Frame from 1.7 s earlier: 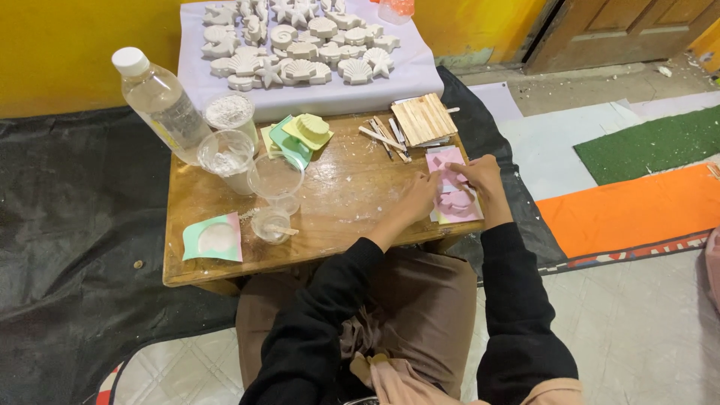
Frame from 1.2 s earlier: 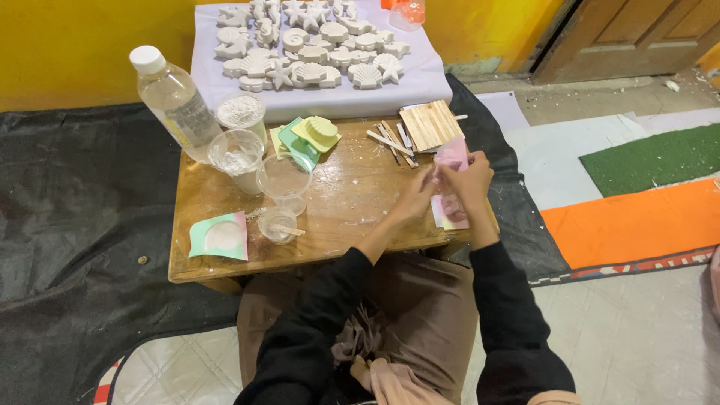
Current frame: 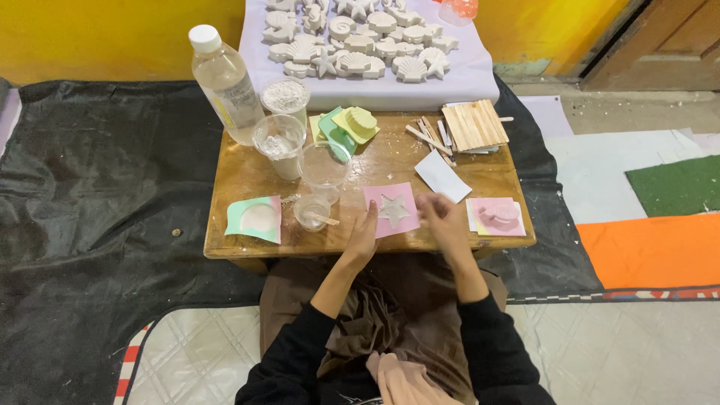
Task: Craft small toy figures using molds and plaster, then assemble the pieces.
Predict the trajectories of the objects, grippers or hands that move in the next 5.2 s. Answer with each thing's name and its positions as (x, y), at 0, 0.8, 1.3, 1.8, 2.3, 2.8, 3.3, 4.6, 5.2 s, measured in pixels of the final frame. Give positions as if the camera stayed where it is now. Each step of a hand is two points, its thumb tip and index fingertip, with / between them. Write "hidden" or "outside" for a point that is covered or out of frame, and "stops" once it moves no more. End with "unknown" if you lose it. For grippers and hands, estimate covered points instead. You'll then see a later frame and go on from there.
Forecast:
pink silicone star mold: (391, 209) (397, 213) (396, 214) (398, 211) (399, 210) (395, 207) (387, 195) (393, 201) (393, 210)
white plaster starfish: (393, 209) (398, 213) (397, 215) (399, 211) (401, 208) (401, 202) (402, 200) (441, 194) (434, 198)
left hand: (373, 193)/(394, 215) (383, 198)/(400, 218) (381, 206)/(394, 210) (385, 200)/(396, 208) (387, 197)/(395, 207) (384, 193)/(390, 206) (393, 195)/(393, 199) (370, 187)/(384, 195) (398, 211)/(387, 194)
right hand: (416, 196)/(416, 198) (415, 201)/(417, 211) (419, 205)/(419, 217) (421, 201)/(421, 213) (422, 198)/(422, 209) (417, 196)/(417, 203) (393, 213)/(410, 196) (451, 202)/(445, 198) (443, 206)/(437, 193)

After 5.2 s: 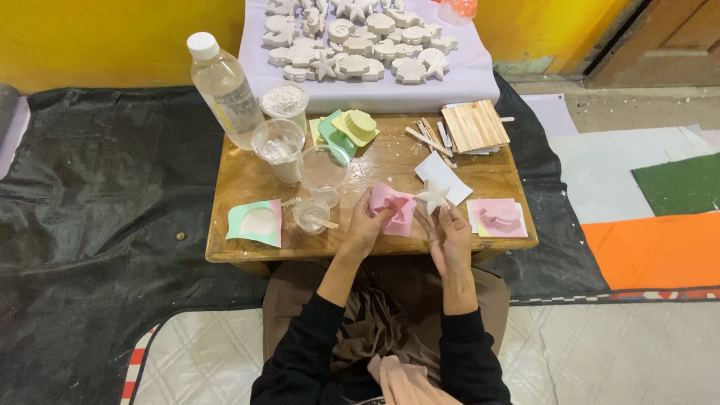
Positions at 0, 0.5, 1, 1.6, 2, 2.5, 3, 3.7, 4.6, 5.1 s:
pink silicone star mold: (393, 209) (399, 207) (387, 184) (377, 173) stops
white plaster starfish: (434, 197) (431, 195) (431, 195) (418, 202) (385, 207) (384, 208) stops
wooden popsicle stick: (429, 142) (429, 142) (429, 142) (429, 142) (429, 142) (429, 142) (427, 132) (444, 124) (428, 134) (417, 140)
left hand: (398, 210)/(387, 194) (396, 198)/(382, 190) (385, 184)/(366, 176) (390, 207)/(396, 195) (372, 202)/(386, 200) (363, 192)/(384, 191) (367, 190)/(391, 194) (363, 194)/(395, 199) (369, 194)/(395, 197) (370, 194)/(393, 198)
right hand: (443, 205)/(437, 192) (438, 200)/(436, 189) (436, 204)/(436, 193) (417, 214)/(428, 197) (386, 223)/(386, 203) (433, 182)/(434, 171) (438, 142)/(439, 138) (450, 129)/(453, 121) (443, 139)/(450, 138) (443, 140)/(447, 133)

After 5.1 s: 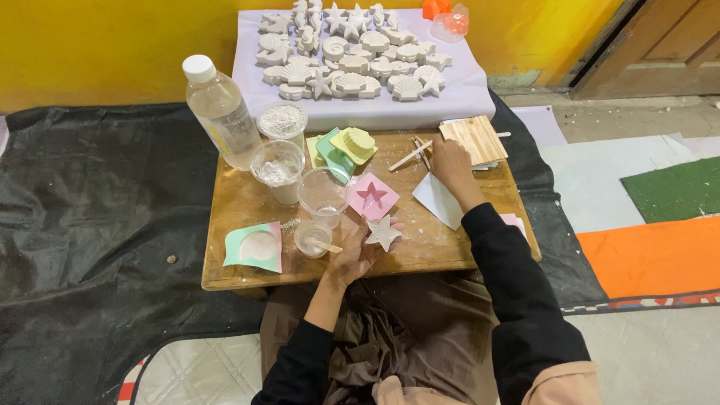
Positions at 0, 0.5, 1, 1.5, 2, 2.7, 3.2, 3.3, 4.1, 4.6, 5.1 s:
white plaster starfish: (382, 233) (382, 232) (384, 232) (385, 233) (388, 233) (388, 235) (393, 236) stops
wooden popsicle stick: (409, 155) (409, 155) (405, 149) (423, 153) (412, 242) (408, 231) (417, 227) (415, 229) (405, 256) (411, 251) (410, 237)
left hand: (364, 214)/(388, 217) (363, 213)/(389, 217) (365, 214)/(390, 217) (363, 217)/(389, 218) (370, 220)/(391, 220) (376, 222)/(392, 225) (384, 223)/(400, 222) (389, 229)/(400, 226) (388, 229)/(398, 233) (388, 227)/(396, 231) (396, 225)/(404, 223)
right hand: (435, 157)/(438, 150) (442, 154)/(443, 149) (416, 158)/(416, 157) (429, 171)/(422, 162) (417, 239)/(419, 233) (411, 236)/(418, 230) (423, 239)/(423, 229) (417, 242)/(420, 235) (407, 264)/(408, 263) (414, 259)/(414, 261) (412, 244)/(414, 242)

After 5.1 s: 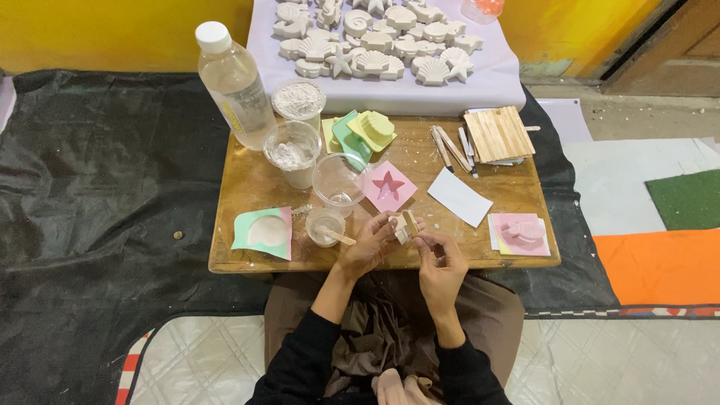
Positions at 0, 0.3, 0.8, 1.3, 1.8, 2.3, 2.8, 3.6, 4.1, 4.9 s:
wooden popsicle stick: (417, 228) (408, 227) (421, 223) (436, 227) (415, 226) (421, 229) (445, 222) (423, 237) (435, 247) (416, 231)
left hand: (403, 215)/(412, 214) (407, 222)/(410, 217) (406, 225)/(405, 219) (408, 226)/(405, 216) (415, 231)/(404, 212) (413, 238)/(402, 211) (413, 240)/(400, 208) (416, 243)/(409, 216) (415, 240)/(410, 213) (410, 236)/(407, 209)
right hand: (419, 236)/(421, 234) (415, 232)/(420, 236) (427, 229)/(430, 236) (436, 227)/(439, 232) (421, 232)/(425, 236) (425, 233)/(426, 234) (450, 229)/(454, 229) (428, 234)/(430, 236) (437, 245)/(443, 247) (419, 233)/(422, 234)

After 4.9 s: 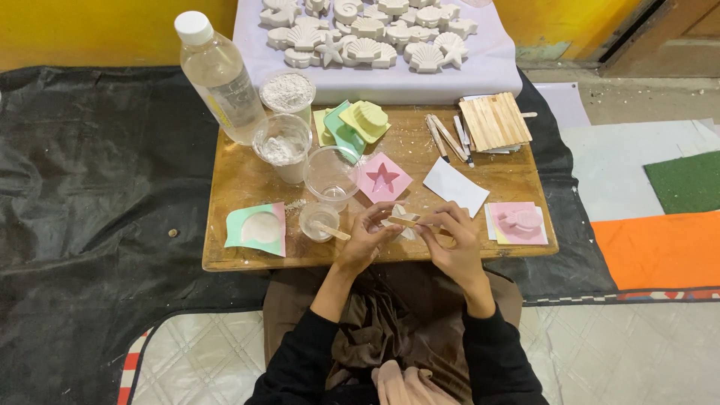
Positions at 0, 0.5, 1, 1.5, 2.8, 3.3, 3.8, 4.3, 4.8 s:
wooden popsicle stick: (412, 223) (424, 217) (424, 212) (405, 220) (423, 212) (443, 222) (447, 214) (458, 210) (442, 211)
left hand: (405, 228)/(402, 200) (403, 226)/(402, 203) (409, 230)/(398, 199) (408, 229)/(391, 209) (405, 227)/(391, 208) (410, 228)/(395, 211) (410, 228)/(394, 215) (410, 230)/(396, 214) (406, 227)/(397, 201)
right hand: (415, 225)/(418, 226) (425, 218)/(428, 221) (433, 217)/(435, 217) (411, 227)/(412, 228) (430, 219)/(434, 221) (428, 221)/(430, 213) (418, 227)/(425, 211) (435, 229)/(434, 209) (445, 223)/(446, 217)

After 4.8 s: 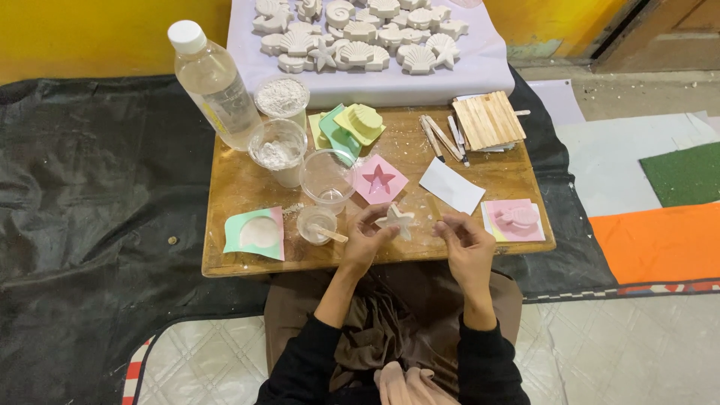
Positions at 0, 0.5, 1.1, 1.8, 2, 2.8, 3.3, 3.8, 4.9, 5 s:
white plaster starfish: (396, 222) (403, 234) (404, 235) (398, 222) (399, 222) (400, 218) (399, 215) stops
wooden popsicle stick: (435, 211) (413, 227) (410, 229) (411, 220) (411, 219) (413, 208) (415, 206) (424, 193) (410, 206) (412, 206)
left hand: (400, 228)/(391, 203) (406, 237)/(403, 217) (408, 235)/(405, 220) (409, 225)/(407, 207) (413, 228)/(409, 206) (417, 223)/(407, 205) (414, 218)/(402, 205) (417, 213)/(402, 201) (413, 217)/(397, 211) (413, 216)/(397, 210)
right hand: (439, 223)/(440, 217) (414, 225)/(419, 220) (414, 227)/(421, 222) (415, 219)/(421, 217) (414, 219)/(423, 216) (419, 208)/(427, 210) (422, 206)/(429, 207) (428, 194)/(436, 198) (418, 208)/(427, 210) (418, 206)/(427, 209)

